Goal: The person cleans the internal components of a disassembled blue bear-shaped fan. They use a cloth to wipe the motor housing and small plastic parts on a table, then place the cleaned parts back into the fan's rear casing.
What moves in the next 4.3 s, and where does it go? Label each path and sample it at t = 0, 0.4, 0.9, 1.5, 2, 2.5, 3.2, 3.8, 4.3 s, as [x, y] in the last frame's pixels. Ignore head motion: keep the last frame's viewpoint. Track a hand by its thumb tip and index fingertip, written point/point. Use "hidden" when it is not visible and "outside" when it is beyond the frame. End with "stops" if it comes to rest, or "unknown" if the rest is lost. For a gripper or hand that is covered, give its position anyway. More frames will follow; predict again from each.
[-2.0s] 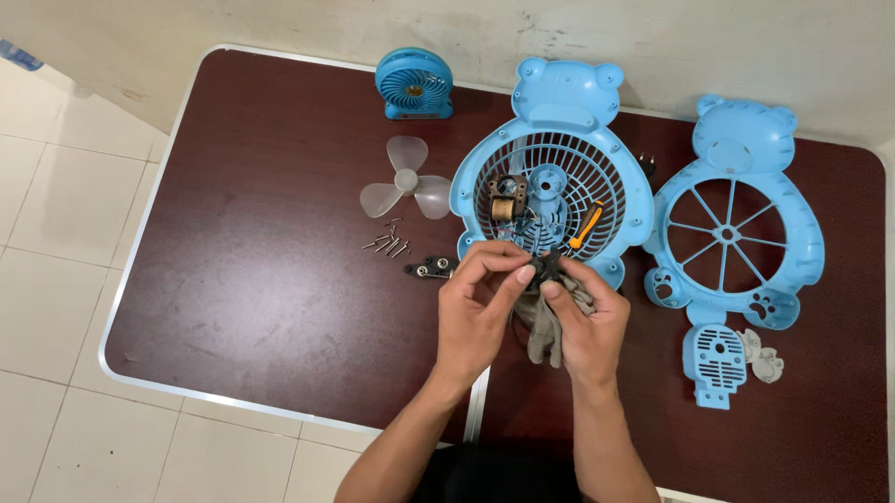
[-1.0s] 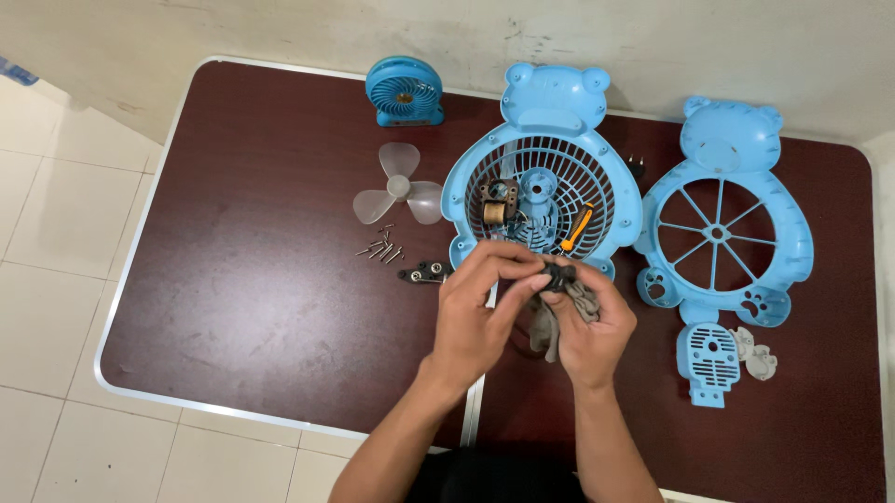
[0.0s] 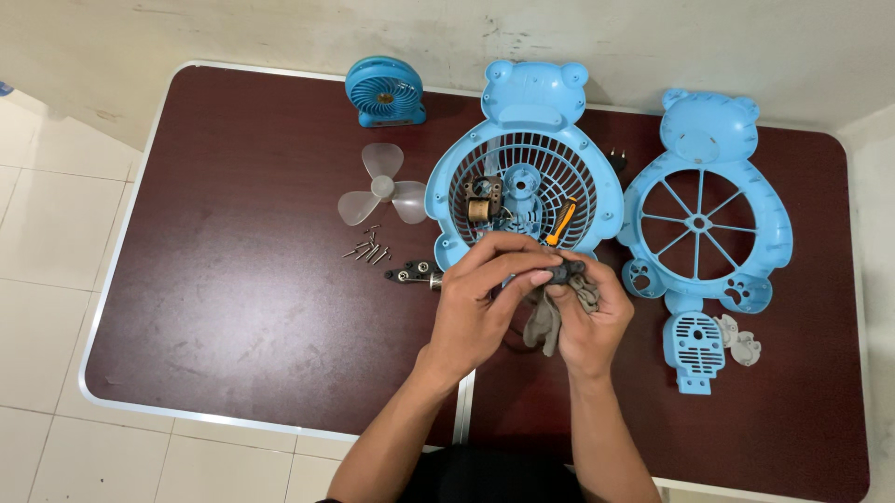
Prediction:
small black motor bracket: [562, 271] [559, 269] [563, 271] [564, 268] [558, 262] [559, 250] [560, 274] stops
grey cloth: [552, 314] [560, 306] [549, 316] [550, 315] [557, 311] [645, 294] [605, 314] stops
left hand: [542, 276]/[553, 259] [562, 283]/[552, 255] [546, 281]/[559, 255] [548, 277]/[553, 257] [556, 275]/[565, 245] [561, 265]/[563, 235] [553, 289]/[556, 267] [555, 287]/[563, 276] [552, 285]/[557, 274]
right hand: [551, 279]/[567, 255] [558, 276]/[569, 256] [550, 282]/[564, 258] [549, 278]/[567, 255] [553, 274]/[571, 248] [640, 301]/[655, 269] [596, 297]/[612, 264] [568, 292]/[576, 278] [566, 283]/[570, 272]

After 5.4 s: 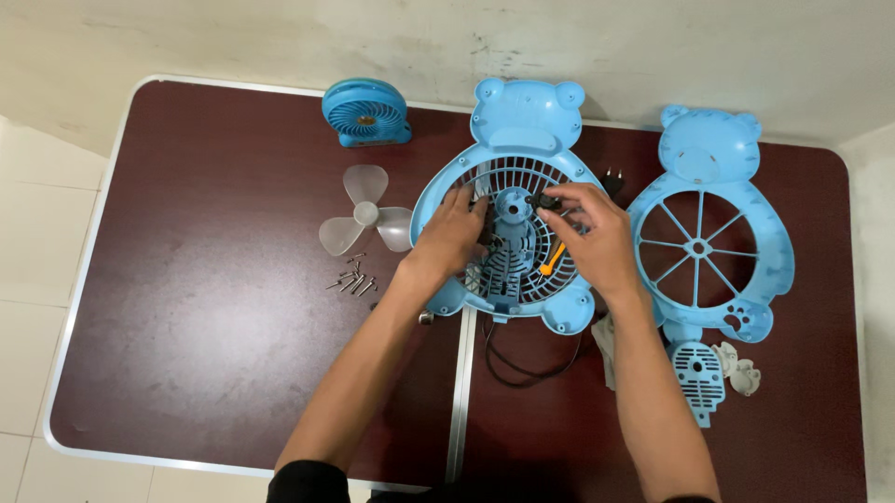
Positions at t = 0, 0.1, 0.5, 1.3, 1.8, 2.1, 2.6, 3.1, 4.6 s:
small black motor bracket: [545, 203] [544, 201] [545, 202] [553, 209] [549, 212] [546, 212] [535, 212] [518, 214] [508, 216]
motor stator with copper coil: [478, 210] [482, 214] [484, 229] [523, 250] [528, 253] [523, 257] [523, 261] [512, 257] [512, 257]
left hand: [479, 257]/[484, 197] [471, 266]/[482, 196] [463, 244]/[485, 205] [508, 274]/[522, 215] [513, 276]/[526, 219] [511, 279]/[524, 223] [522, 292]/[518, 232] [479, 250]/[493, 222] [481, 256]/[501, 224]
right hand: [542, 215]/[549, 192] [541, 215]/[550, 192] [541, 216]/[550, 195] [548, 220]/[557, 201] [545, 224]/[554, 203] [542, 222]/[551, 202] [530, 220]/[541, 203] [520, 221]/[522, 205] [513, 221]/[514, 209]

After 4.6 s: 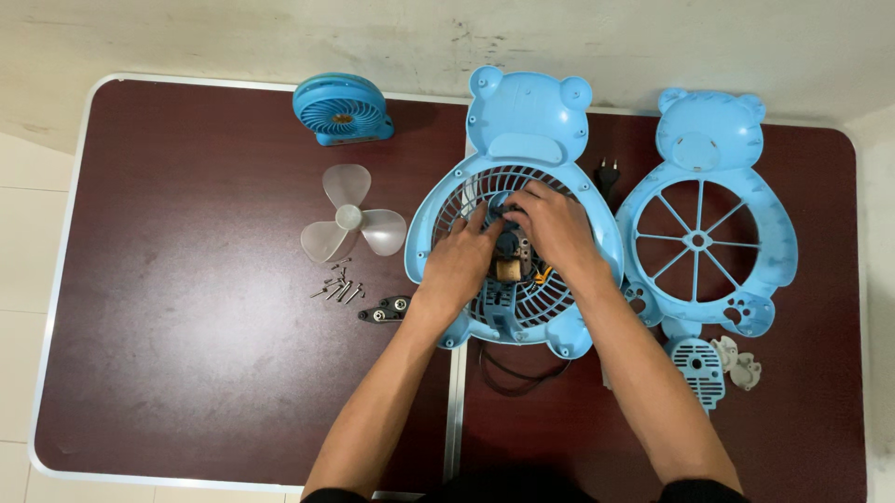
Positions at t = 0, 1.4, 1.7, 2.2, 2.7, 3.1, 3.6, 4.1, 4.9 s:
left hand: [475, 255]/[496, 220] [474, 255]/[504, 212] [477, 249]/[504, 210] [479, 244]/[505, 208] [514, 292]/[520, 278] [371, 294]/[367, 287] [361, 292]/[353, 280] [354, 285]/[352, 284] [366, 290]/[362, 286]
right hand: [509, 217]/[509, 204] [518, 214]/[514, 195] [528, 198]/[526, 184] [527, 198]/[525, 186] [539, 214]/[538, 198] [552, 230]/[552, 215] [582, 232]/[585, 219] [586, 238]/[587, 228] [572, 253]/[571, 238]

